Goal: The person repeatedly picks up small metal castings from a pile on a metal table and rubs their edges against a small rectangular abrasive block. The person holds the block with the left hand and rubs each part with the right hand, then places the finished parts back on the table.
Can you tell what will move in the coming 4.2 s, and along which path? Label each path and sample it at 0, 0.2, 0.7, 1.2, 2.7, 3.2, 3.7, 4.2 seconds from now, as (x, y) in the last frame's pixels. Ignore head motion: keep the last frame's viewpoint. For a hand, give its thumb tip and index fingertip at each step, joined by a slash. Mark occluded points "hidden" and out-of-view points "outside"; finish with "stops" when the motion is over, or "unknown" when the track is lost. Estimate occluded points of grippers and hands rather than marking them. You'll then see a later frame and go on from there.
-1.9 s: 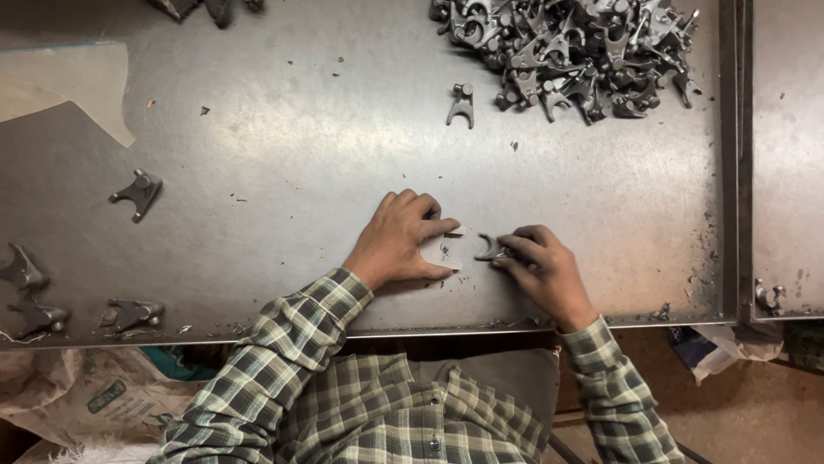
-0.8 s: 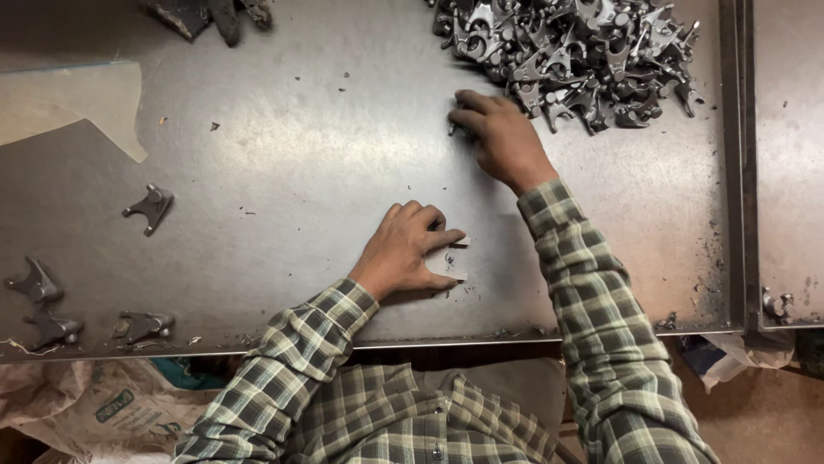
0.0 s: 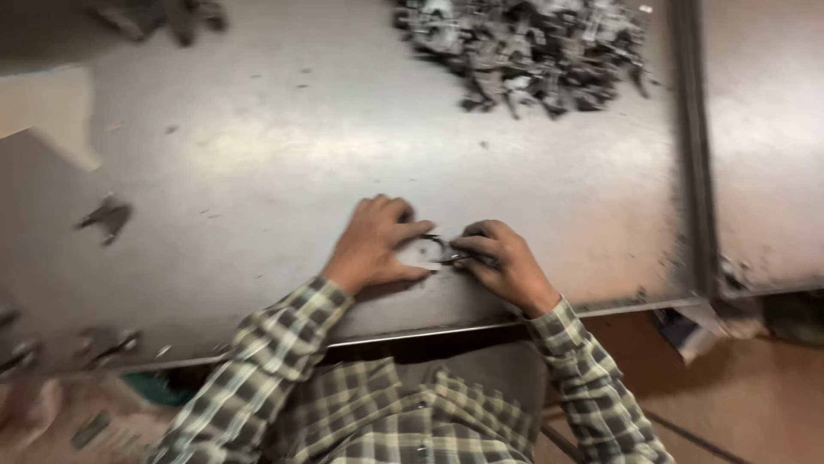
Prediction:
forked metal casting: (449, 253) (576, 259) hidden hidden hidden hidden hidden hidden
forked metal casting: hidden hidden hidden hidden (457, 272) (435, 274) (731, 235) hidden
left hand: (425, 274)/(427, 227) (422, 278)/(426, 232) (422, 278)/(428, 231) (420, 280)/(426, 232) (404, 300)/(411, 249) stops
right hand: (464, 263)/(457, 241) (562, 260)/(568, 239) (426, 79)/(459, 8) outside (462, 284)/(467, 261) (448, 287)/(446, 264) (656, 276)/(730, 269) (486, 231)/(474, 207)

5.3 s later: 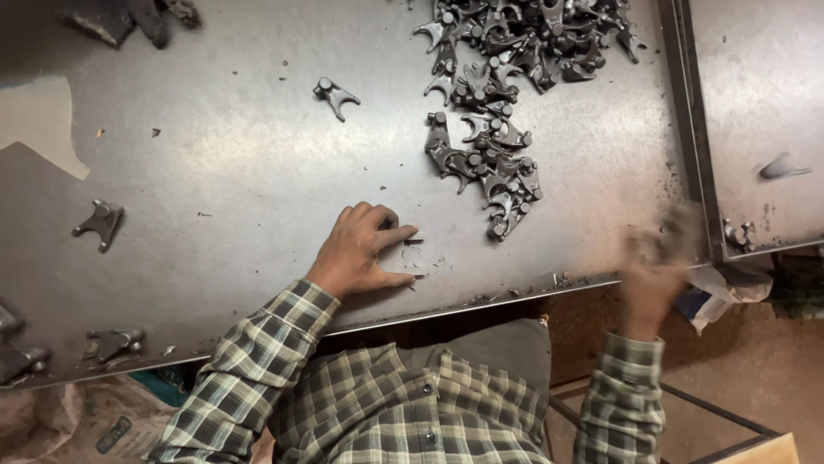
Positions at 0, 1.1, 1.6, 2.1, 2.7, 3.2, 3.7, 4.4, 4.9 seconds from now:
forked metal casting: (505, 222) (496, 235) (469, 249) (428, 252) hidden hidden hidden hidden hidden
forked metal casting: hidden hidden (506, 259) (506, 259) (508, 258) (433, 252) (435, 253) hidden hidden
forked metal casting: hidden hidden hidden hidden hidden hidden hidden (462, 240) (445, 251)
right hand: (613, 227)/(675, 198) (480, 236)/(491, 219) (480, 262)/(483, 241) (440, 263)/(440, 242) (521, 265)/(515, 242) (451, 264)/(447, 244) (449, 264)/(445, 245) (478, 265)/(458, 249) (452, 259)/(455, 234)

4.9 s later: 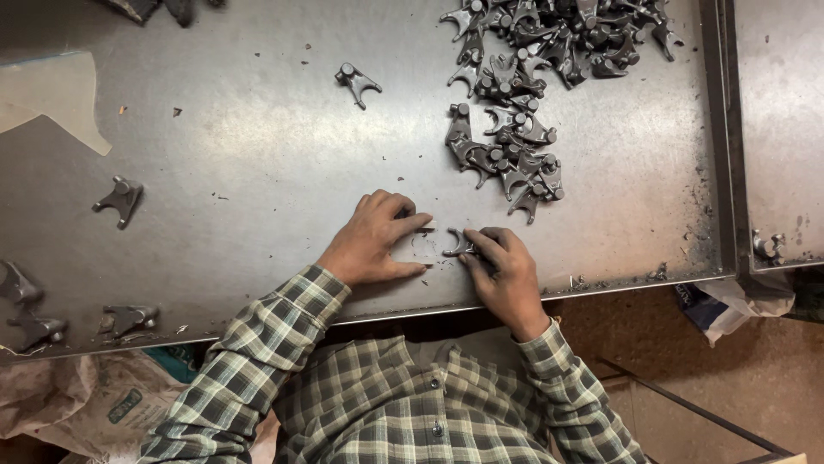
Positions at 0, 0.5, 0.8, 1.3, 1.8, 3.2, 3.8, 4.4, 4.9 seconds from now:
forked metal casting: (462, 245) (442, 241) (458, 235) (106, 251) stops
forked metal casting: hidden hidden hidden (519, 187) (503, 214) outside hidden hidden hidden
forked metal casting: hidden hidden hidden hidden hidden (530, 199) (445, 240) (782, 189) hidden
forked metal casting: hidden hidden hidden hidden hidden hidden (550, 191) (550, 191) (513, 234)
right hand: (465, 255)/(470, 230) (451, 254)/(450, 230) (464, 242)/(461, 217) (498, 180)/(513, 155) (489, 226)/(499, 199) (562, 214)/(553, 189) (458, 251)/(459, 227) (644, 216)/(703, 195) (518, 244)/(528, 223)

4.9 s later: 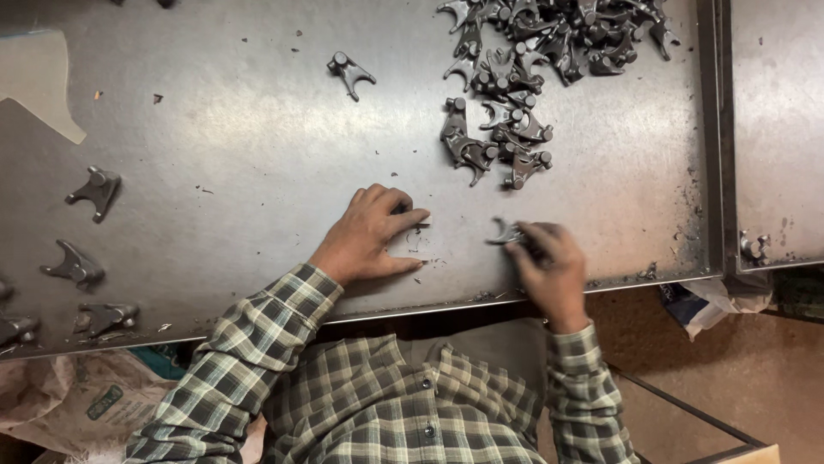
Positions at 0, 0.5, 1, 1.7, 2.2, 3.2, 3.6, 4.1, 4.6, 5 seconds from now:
forked metal casting: (507, 233) (437, 237) hidden hidden hidden hidden hidden hidden hidden hidden
forked metal casting: (523, 169) (523, 169) (523, 169) (441, 238) (444, 241) hidden hidden hidden hidden hidden
forked metal casting: hidden hidden hidden (530, 164) (530, 164) (492, 233) (434, 236) (789, 204) hidden hidden
forked metal casting: hidden hidden hidden hidden hidden hidden hidden hidden (512, 212) (462, 235)
forked metal casting: hidden hidden hidden hidden hidden (506, 170) (506, 170) (506, 170) (526, 183) (530, 207)
right hand: (511, 243)/(522, 222) (448, 248)/(451, 228) (572, 203)/(590, 192) (452, 250)/(455, 235) (456, 253)/(455, 237) (491, 244)/(501, 221) (442, 250)/(447, 227) (586, 207)/(601, 186) (522, 206)/(519, 187) (467, 245)/(470, 223)

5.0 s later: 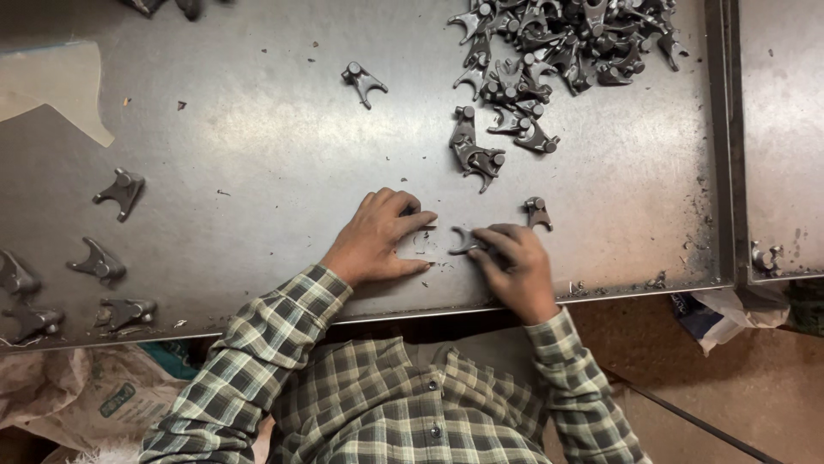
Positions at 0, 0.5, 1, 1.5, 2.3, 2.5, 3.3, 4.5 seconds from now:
forked metal casting: (470, 241) (544, 272) hidden hidden hidden hidden hidden hidden
forked metal casting: (537, 213) (537, 213) (538, 212) (462, 240) (797, 167) hidden hidden hidden
forked metal casting: (485, 164) (485, 164) (485, 164) (485, 164) (485, 164) (485, 166) (513, 201) (438, 243)
forked metal casting: hidden hidden hidden hidden hidden hidden (523, 188) (511, 208)
right hand: (474, 251)/(478, 229) (548, 260)/(548, 241) (522, 213)/(542, 191) (468, 251)/(474, 229) (533, 203)/(550, 164) (493, 185)/(499, 146) (508, 191)/(524, 165) (450, 251)/(452, 231)

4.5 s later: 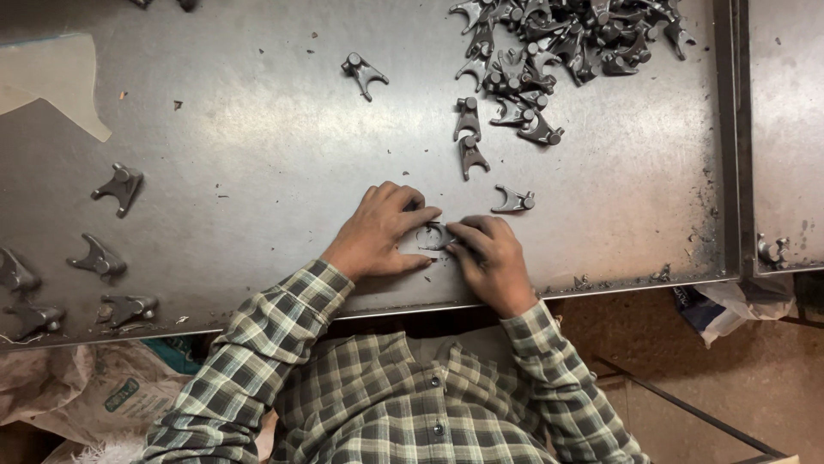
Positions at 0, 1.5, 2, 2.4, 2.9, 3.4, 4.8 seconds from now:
forked metal casting: (515, 201) (444, 236) hidden hidden hidden hidden hidden
forked metal casting: (364, 75) (364, 75) (364, 75) (357, 67) (485, 221) (441, 234) hidden
forked metal casting: (471, 156) (471, 156) (471, 156) (471, 156) (471, 156) (471, 156) (443, 230)
right hand: (453, 245)/(455, 225) (457, 250)/(458, 228) (572, 192)/(619, 158) (325, 53)/outside (492, 228)/(499, 200) (447, 246)/(450, 223) (454, 244)/(454, 219)

